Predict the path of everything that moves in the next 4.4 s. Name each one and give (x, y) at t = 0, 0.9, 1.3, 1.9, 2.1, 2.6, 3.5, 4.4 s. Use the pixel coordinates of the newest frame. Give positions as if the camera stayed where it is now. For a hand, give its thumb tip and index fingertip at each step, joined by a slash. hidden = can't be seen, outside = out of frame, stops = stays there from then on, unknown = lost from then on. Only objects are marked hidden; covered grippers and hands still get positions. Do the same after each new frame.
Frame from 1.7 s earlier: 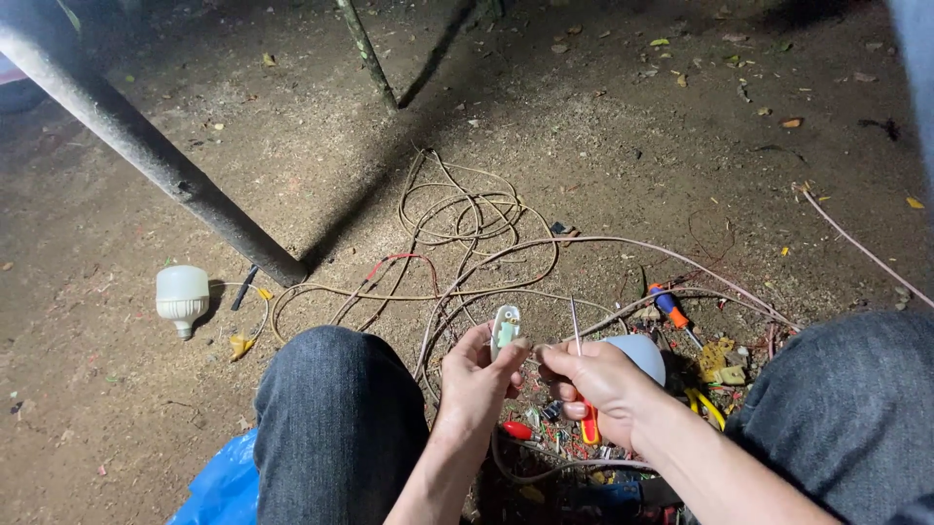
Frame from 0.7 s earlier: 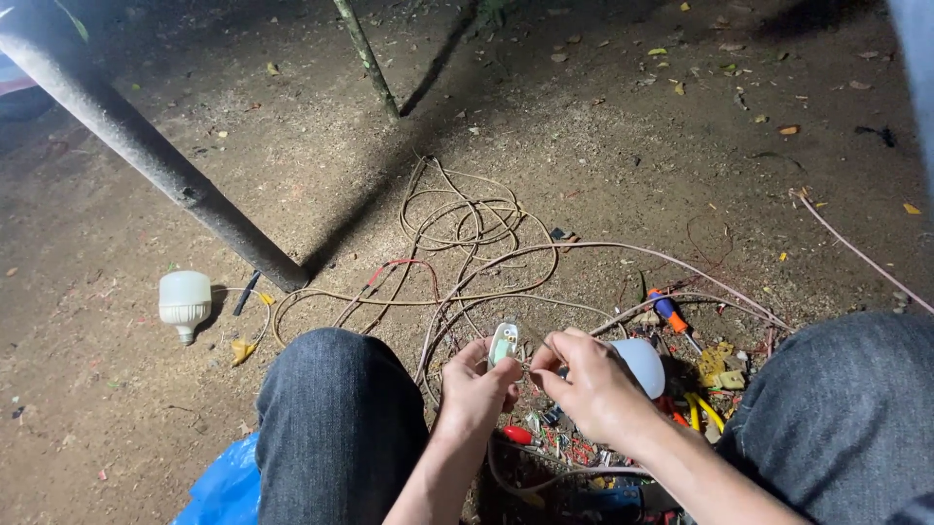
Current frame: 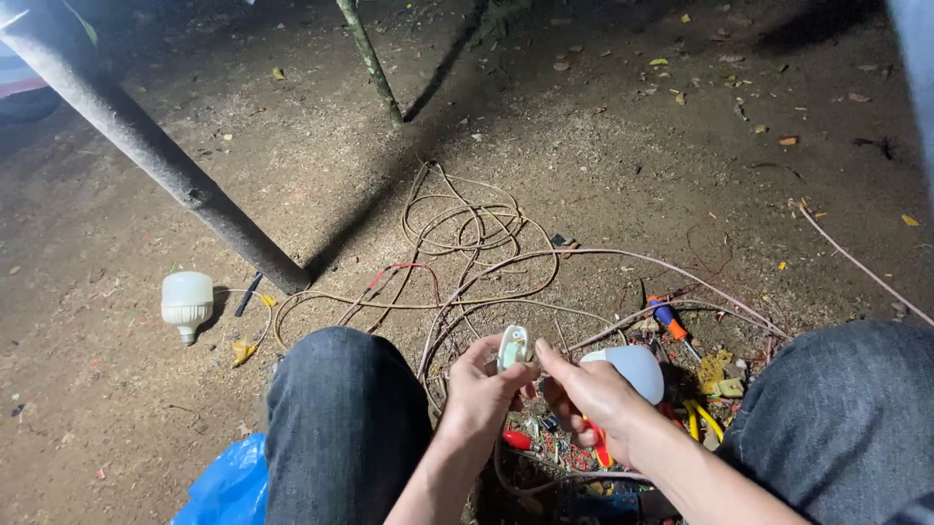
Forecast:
white and green inline switch: (514, 350) (509, 354) (501, 355) (507, 356) (507, 355) (503, 346) (489, 328) (518, 320)
red and yellow screwdriver: (590, 426) (576, 381) (579, 391) (585, 407) (587, 406) (584, 396) (576, 387) (595, 367)
pink electrical cable: (498, 458) (497, 469) (494, 469) (496, 465) (499, 461) (506, 441) (515, 422) (530, 405)
left hand: (531, 373)/(519, 337) (528, 375)/(523, 354) (521, 375)/(507, 344) (525, 374)/(515, 342) (527, 371)/(515, 340) (524, 361)/(515, 339) (509, 334)/(508, 326) (510, 327)/(532, 323)
right hand: (541, 345)/(546, 406) (543, 367)/(548, 381) (564, 352)/(561, 358) (544, 368)/(542, 383) (544, 365)/(543, 377) (542, 360)/(538, 362) (534, 342)/(528, 336) (549, 320)/(544, 320)

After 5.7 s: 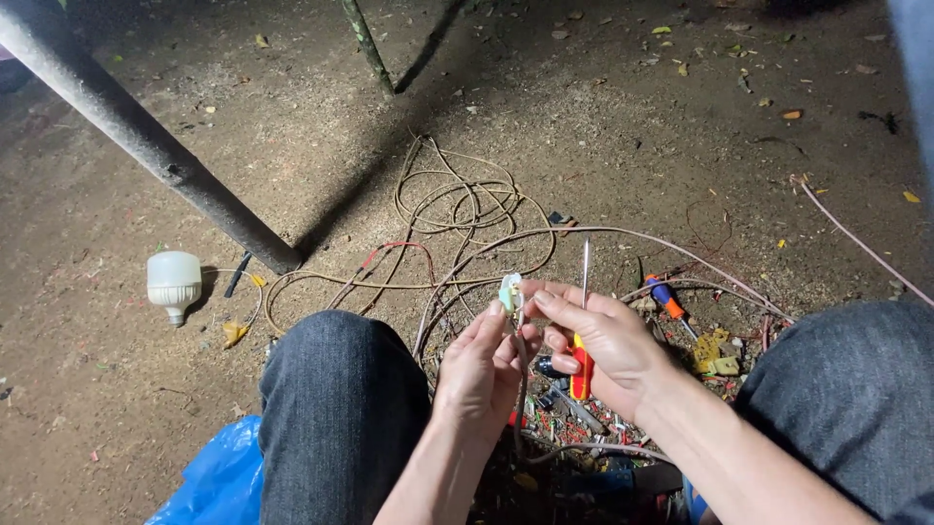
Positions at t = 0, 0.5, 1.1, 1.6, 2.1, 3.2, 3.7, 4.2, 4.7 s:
white and green inline switch: (509, 296) (511, 293) (514, 302) (524, 303) (539, 304) (547, 313) stops
red and yellow screwdriver: (581, 347) (574, 359) (581, 358) (592, 351) (613, 349) (624, 355) stops
pink electrical cable: (522, 382) (523, 379) (521, 386) (530, 385) (539, 385) (543, 395) (553, 389) stops
left hand: (495, 303)/(506, 305) (495, 303)/(503, 303) (501, 312)/(507, 312) (514, 316)/(516, 317) (529, 318)/(535, 304) (533, 322)/(545, 317) stops
right hand: (540, 293)/(526, 290) (533, 297)/(531, 302) (523, 302)/(539, 316) (535, 312)/(548, 318) (558, 307)/(563, 314) (567, 312)/(571, 329) (568, 313)/(572, 320) (568, 312)/(572, 326) (563, 310)/(568, 328)

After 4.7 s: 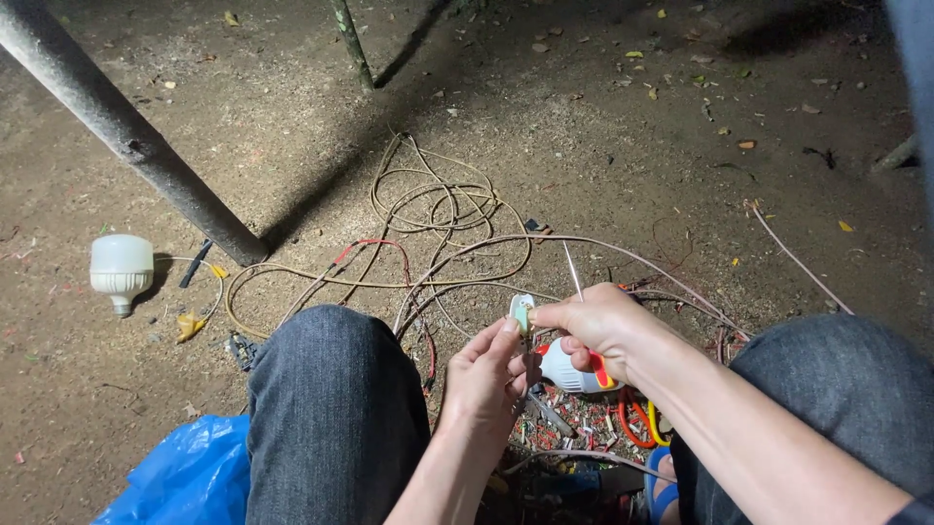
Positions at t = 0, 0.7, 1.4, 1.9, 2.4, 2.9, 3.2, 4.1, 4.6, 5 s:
red and yellow screwdriver: (594, 353) (595, 348) (589, 356) (584, 362) (574, 363) (575, 368) (576, 369) (569, 375) (571, 352) (565, 351)
right hand: (539, 314)/(543, 332) (543, 315)/(548, 329) (541, 308)/(543, 324) (535, 310)/(533, 320) (530, 312)/(530, 323) (536, 312)/(534, 311) (532, 314)/(530, 313) (535, 314)/(528, 318) (545, 298)/(531, 304) (538, 300)/(519, 297)

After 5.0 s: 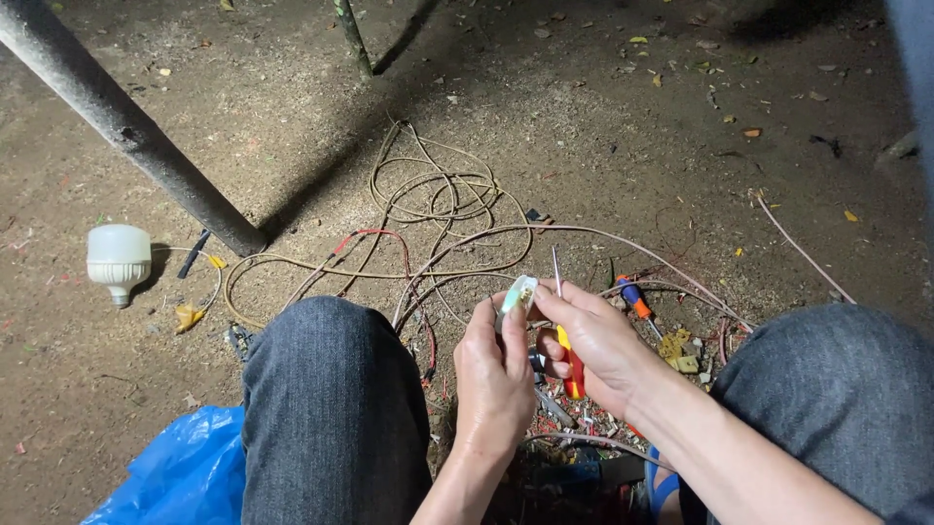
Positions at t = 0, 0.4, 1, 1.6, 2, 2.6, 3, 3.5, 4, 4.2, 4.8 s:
red and yellow screwdriver: (566, 344) (567, 355) (572, 360) (572, 360) (579, 358) (585, 358) stops
left hand: (514, 309)/(523, 300) (512, 309)/(523, 300) (522, 312)/(529, 305) (517, 307)/(525, 308) (515, 312)/(531, 308) (520, 316)/(536, 301) (519, 329)/(538, 300) (527, 324)/(546, 300) (534, 325)/(528, 294) (528, 322)/(525, 295) (523, 319)/(522, 292)
right hand: (540, 292)/(519, 290) (530, 309)/(515, 295) (533, 307)/(517, 300) (531, 309)/(517, 293) (530, 311)/(523, 298) (532, 319)/(529, 312) (542, 311)/(535, 310) (548, 307)/(537, 309) (547, 310)/(531, 307) (542, 314)/(524, 307) (540, 314)/(523, 306)

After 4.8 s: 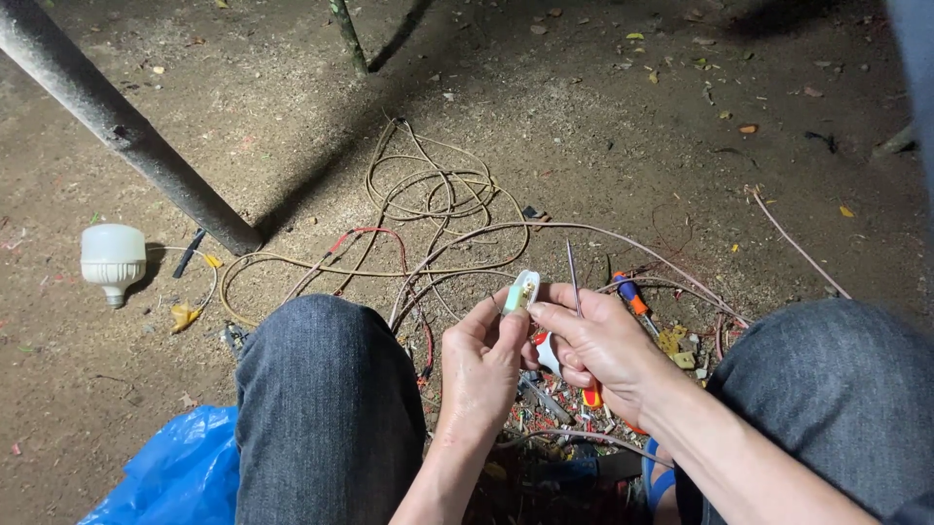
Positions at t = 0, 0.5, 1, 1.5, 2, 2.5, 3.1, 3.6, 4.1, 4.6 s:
right hand: (538, 310)/(522, 302) (540, 309)/(525, 297) (539, 304)/(533, 297) (535, 303)/(528, 304) (531, 308)/(526, 304) (527, 310)/(523, 306) (540, 307)/(533, 308) (547, 302)/(541, 304) (548, 302)/(543, 306) (540, 308)/(537, 298)

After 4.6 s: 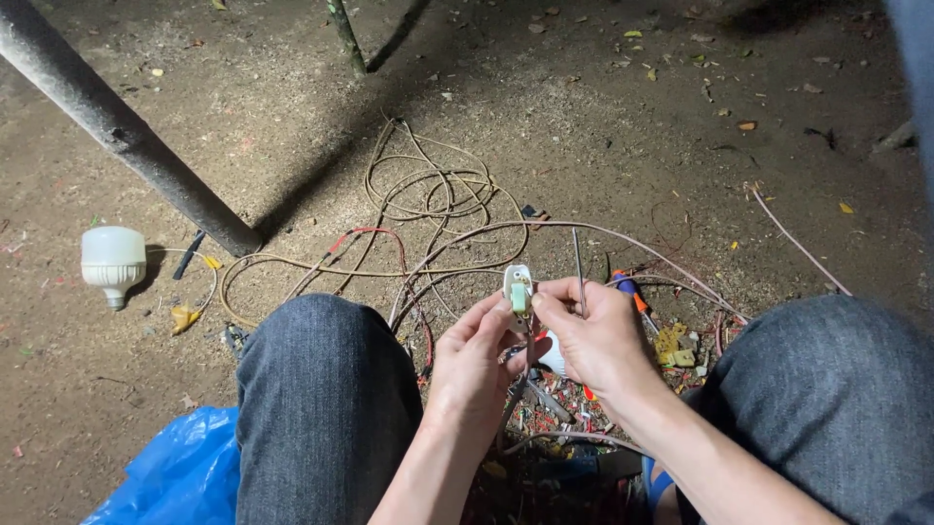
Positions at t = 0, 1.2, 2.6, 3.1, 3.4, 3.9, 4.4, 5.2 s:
white and green inline switch: (518, 290) (492, 294) (512, 293) (516, 292) (515, 289) (512, 288) stops
red and yellow screwdriver: (587, 349) (566, 382) (572, 366) (574, 362) (573, 356) (572, 352) (579, 349) (573, 324)
left hand: (503, 308)/(517, 292) (483, 300)/(517, 289) (506, 306)/(522, 285) (508, 309)/(521, 286) (507, 304)/(516, 275) (505, 307)/(512, 278) (501, 306)/(507, 285) (498, 309)/(493, 263)
right hand: (539, 306)/(536, 296) (520, 321)/(522, 345) (531, 301)/(536, 340) (540, 294)/(535, 328) (532, 288)/(533, 320) (530, 282)/(530, 312) (531, 285)/(540, 305) (510, 327)/(519, 286)

